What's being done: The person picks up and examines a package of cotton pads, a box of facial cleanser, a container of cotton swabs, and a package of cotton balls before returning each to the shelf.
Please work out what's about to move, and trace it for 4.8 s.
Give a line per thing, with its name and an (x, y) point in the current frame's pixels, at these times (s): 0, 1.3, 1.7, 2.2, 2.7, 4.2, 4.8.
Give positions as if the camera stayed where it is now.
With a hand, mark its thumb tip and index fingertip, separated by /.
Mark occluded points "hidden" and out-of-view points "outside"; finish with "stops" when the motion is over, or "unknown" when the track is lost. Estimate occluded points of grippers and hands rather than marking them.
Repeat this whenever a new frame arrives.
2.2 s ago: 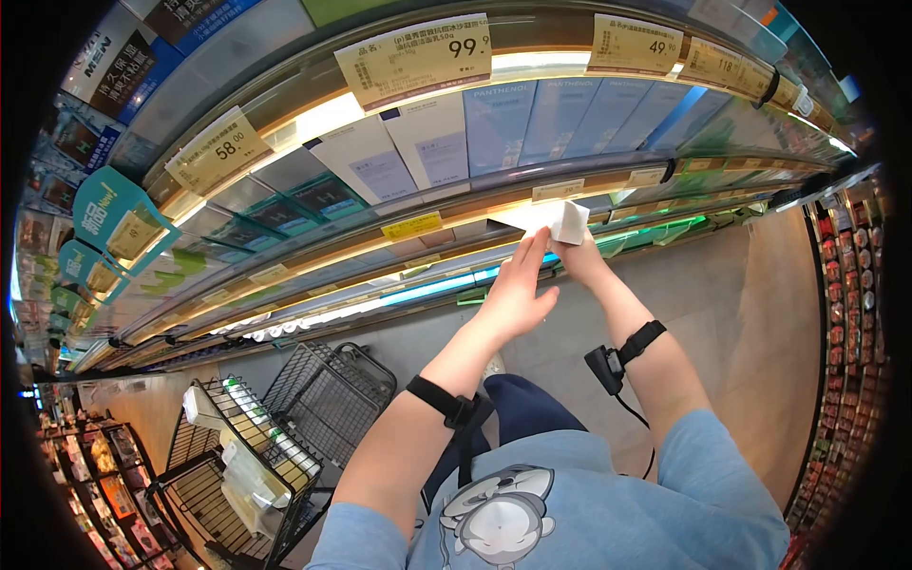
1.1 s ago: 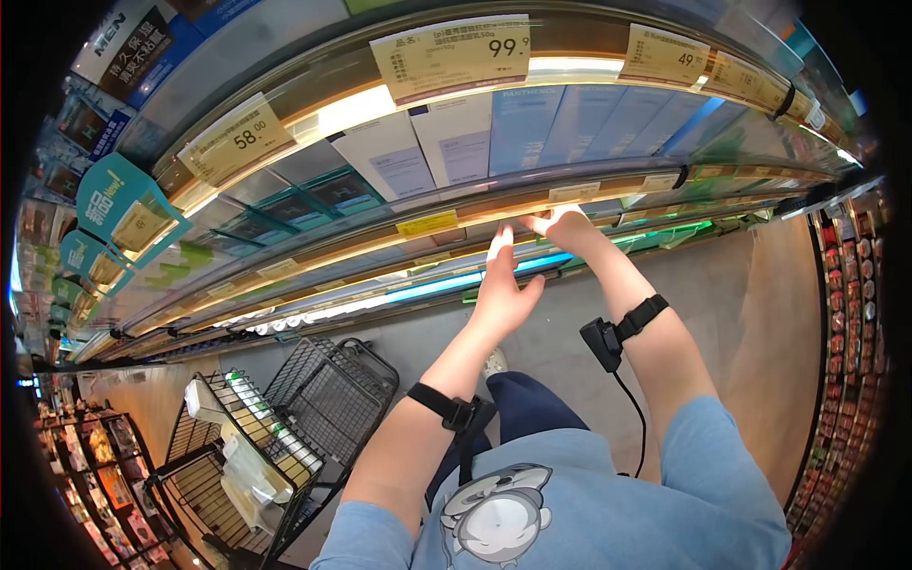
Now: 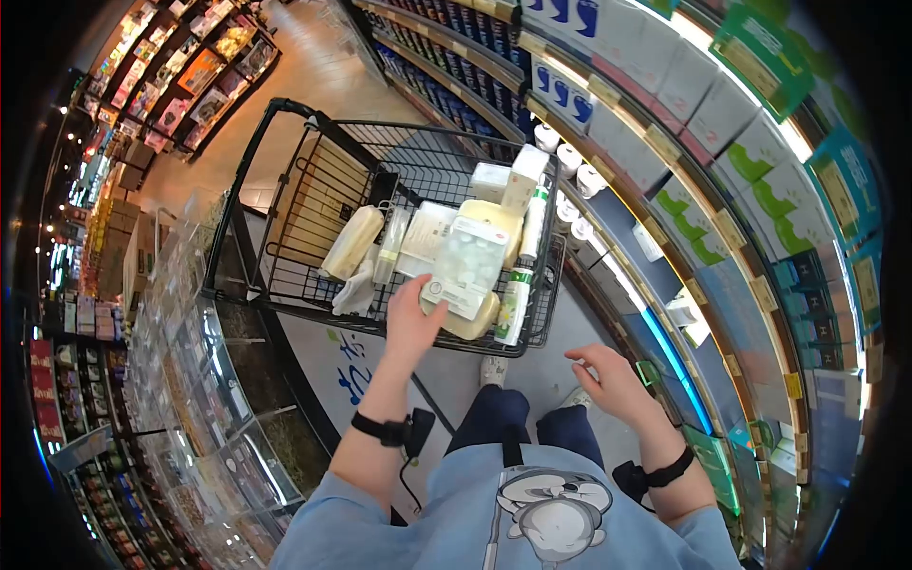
flat clear plastic case with pale yellow label: (465, 266) (466, 280) (550, 375) (636, 450) (649, 477) (610, 463) (602, 461)
left hand: (443, 301)/(428, 278) (437, 267)/(463, 273) (543, 361)/(561, 386) (626, 465)/(628, 454) (647, 496)/(647, 484) (615, 468)/(604, 463) (608, 461)/(598, 459)
right hand: (580, 368)/(572, 357) (530, 344)/(546, 307) (626, 381)/(599, 361) (689, 458)/(676, 447) (696, 484)/(684, 473) (646, 455)/(633, 457) (636, 452)/(623, 453)

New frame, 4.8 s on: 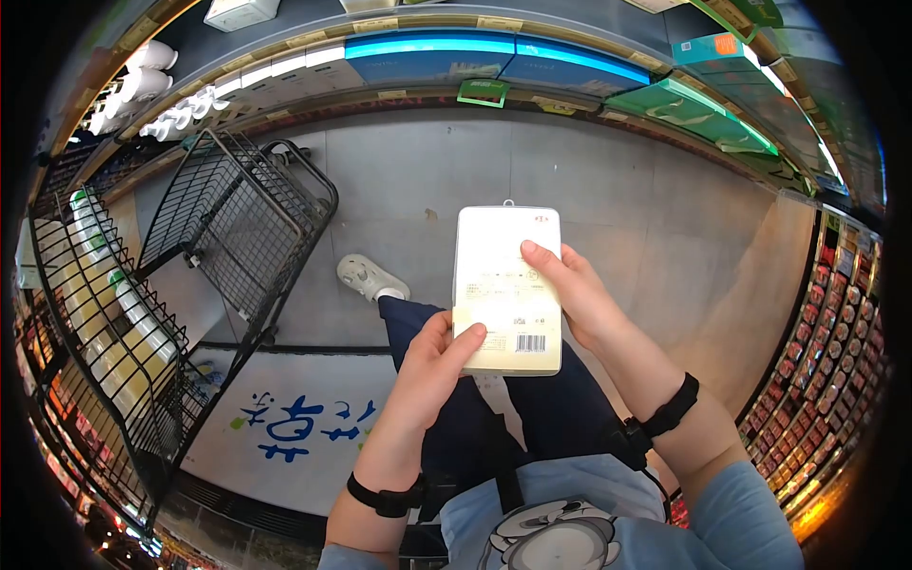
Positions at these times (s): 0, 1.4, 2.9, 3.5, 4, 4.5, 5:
flat clear plastic case with pale yellow label: (507, 291) (372, 304) (283, 303) (271, 206) (425, 69) outside outside
left hand: (479, 323)/(476, 316) (378, 332)/(393, 322) (307, 330)/(369, 321) (266, 255)/(297, 231) (405, 134)/(421, 130) (516, 18)/(479, 5) outside
right hand: (527, 242)/(519, 254) (412, 251)/(423, 261) (340, 256)/(344, 247) (343, 145)/(359, 158) (486, 100)/(489, 105) (569, 10)/(570, 12) outside

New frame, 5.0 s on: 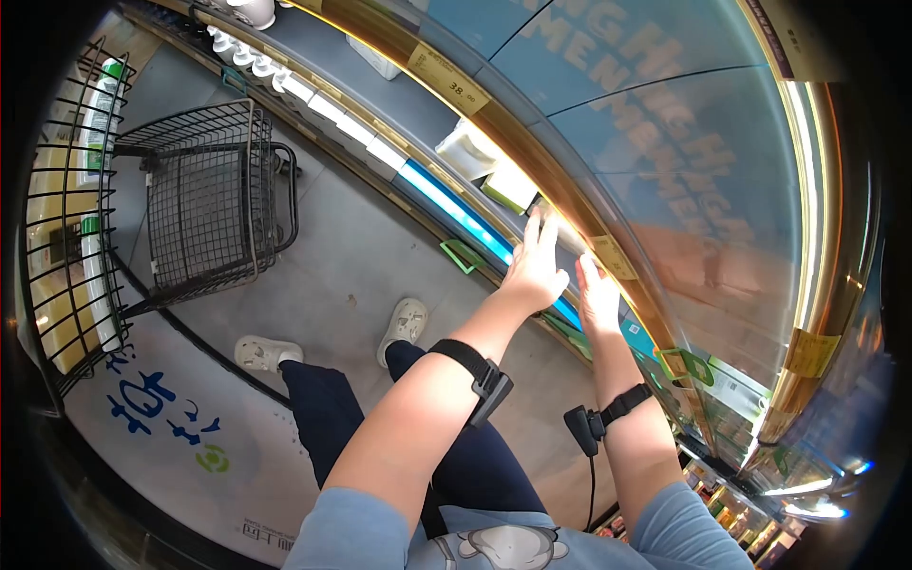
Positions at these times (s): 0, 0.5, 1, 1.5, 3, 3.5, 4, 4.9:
flat clear plastic case with pale yellow label: (564, 237) (562, 232) (564, 231) (564, 229) (564, 231) (555, 219) (555, 219) hidden
left hand: (558, 272)/(548, 209) (562, 258)/(554, 200) (561, 250)/(551, 201) (567, 245)/(557, 193) (557, 246)/(545, 198) (411, 350)/(416, 344) (76, 451)/(71, 434) unknown
right hand: (586, 256)/(596, 243) (584, 242)/(591, 232) (577, 245)/(586, 232) (580, 245)/(589, 229) (572, 258)/(594, 236) (496, 312)/(481, 309) (83, 330)/(87, 323) unknown

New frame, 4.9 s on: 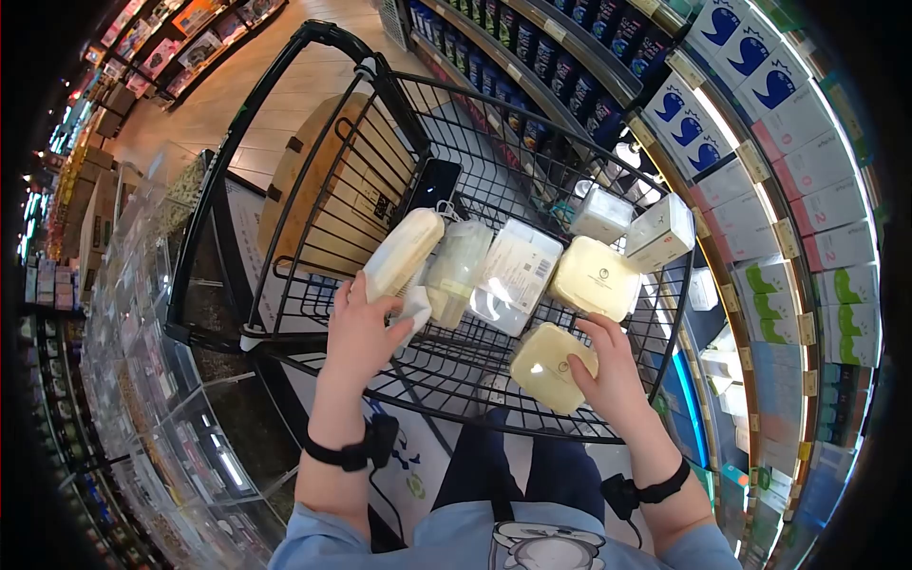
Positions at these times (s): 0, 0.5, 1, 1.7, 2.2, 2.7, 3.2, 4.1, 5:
long drawstring bag of cotton pads: (400, 255) (389, 254) (656, 402) (706, 446) (686, 430) (692, 424) (715, 415) (723, 404) (725, 381)
left hand: (404, 324)/(394, 299) (395, 302)/(389, 286) (619, 481)/(649, 483) (684, 462)/(695, 436) (670, 438)/(677, 418) (674, 435)/(679, 415) (694, 420)/(704, 401) (712, 385)/(720, 363) (722, 367)/(722, 357)
right hand: (573, 363)/(583, 326) (581, 389)/(583, 360) (707, 435)/(691, 374) (708, 468)/(710, 442) (719, 397)/(713, 400) (721, 383)/(717, 385) (723, 388)/(715, 386) (714, 400)/(719, 393) (716, 391)/(719, 387)

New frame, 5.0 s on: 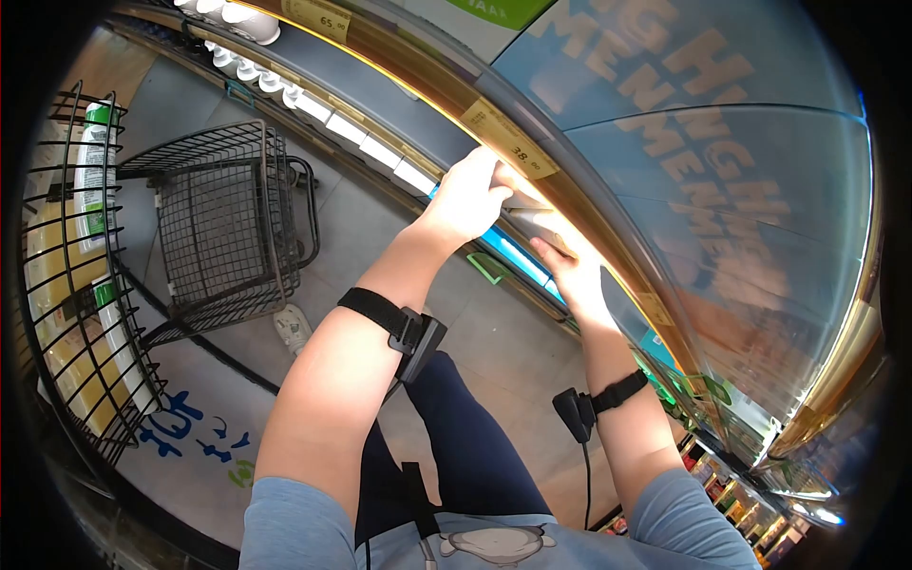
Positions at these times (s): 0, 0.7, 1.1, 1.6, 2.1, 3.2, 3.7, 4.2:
left hand: (512, 188)/(507, 166) (494, 196)/(491, 179) (492, 196)/(489, 159) (423, 300)/(435, 288) (177, 553)/(186, 537) unknown
right hand: (535, 241)/(544, 229) (535, 234)/(542, 223) (537, 244)/(552, 224) (510, 323)/(502, 315) (144, 448)/(152, 432) (93, 437)/(40, 336) unknown

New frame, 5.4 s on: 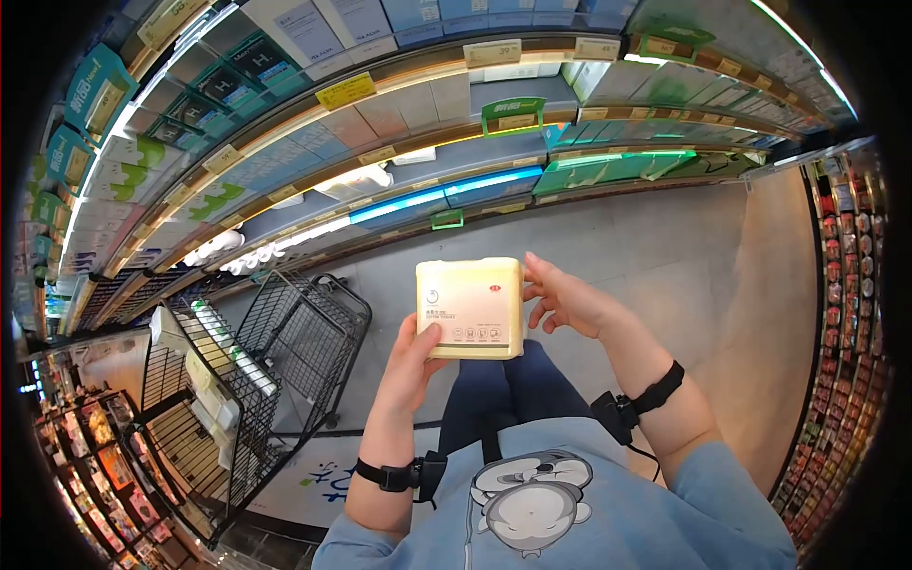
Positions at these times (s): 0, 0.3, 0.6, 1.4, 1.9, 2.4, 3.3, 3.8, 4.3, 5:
square pale yellow plastic box: (469, 308) (449, 293) (447, 222) (500, 146) (506, 144) (483, 145) stops
square pale yellow plastic box: (204, 373) (204, 373) (204, 373) (204, 373) (204, 373) (204, 373) (204, 373) (210, 399) (175, 432) (184, 434)
left hand: (435, 326)/(436, 310) (434, 316)/(419, 281) (442, 267)/(416, 229) (504, 165)/(484, 150) (510, 166)/(496, 147) (463, 227)/(453, 217) (225, 476)/(225, 470) (213, 486)/(210, 480) (195, 471)/(188, 462) (177, 462)/(175, 420)
right hand: (531, 254)/(509, 284) (479, 256)/(480, 286) (477, 223)/(483, 213) (531, 138)/(530, 138) (544, 127)/(542, 131) (518, 178)/(517, 184) (204, 399)/(179, 387) (220, 395)/(195, 390) (167, 434)/(162, 407) (149, 417)/(166, 386)

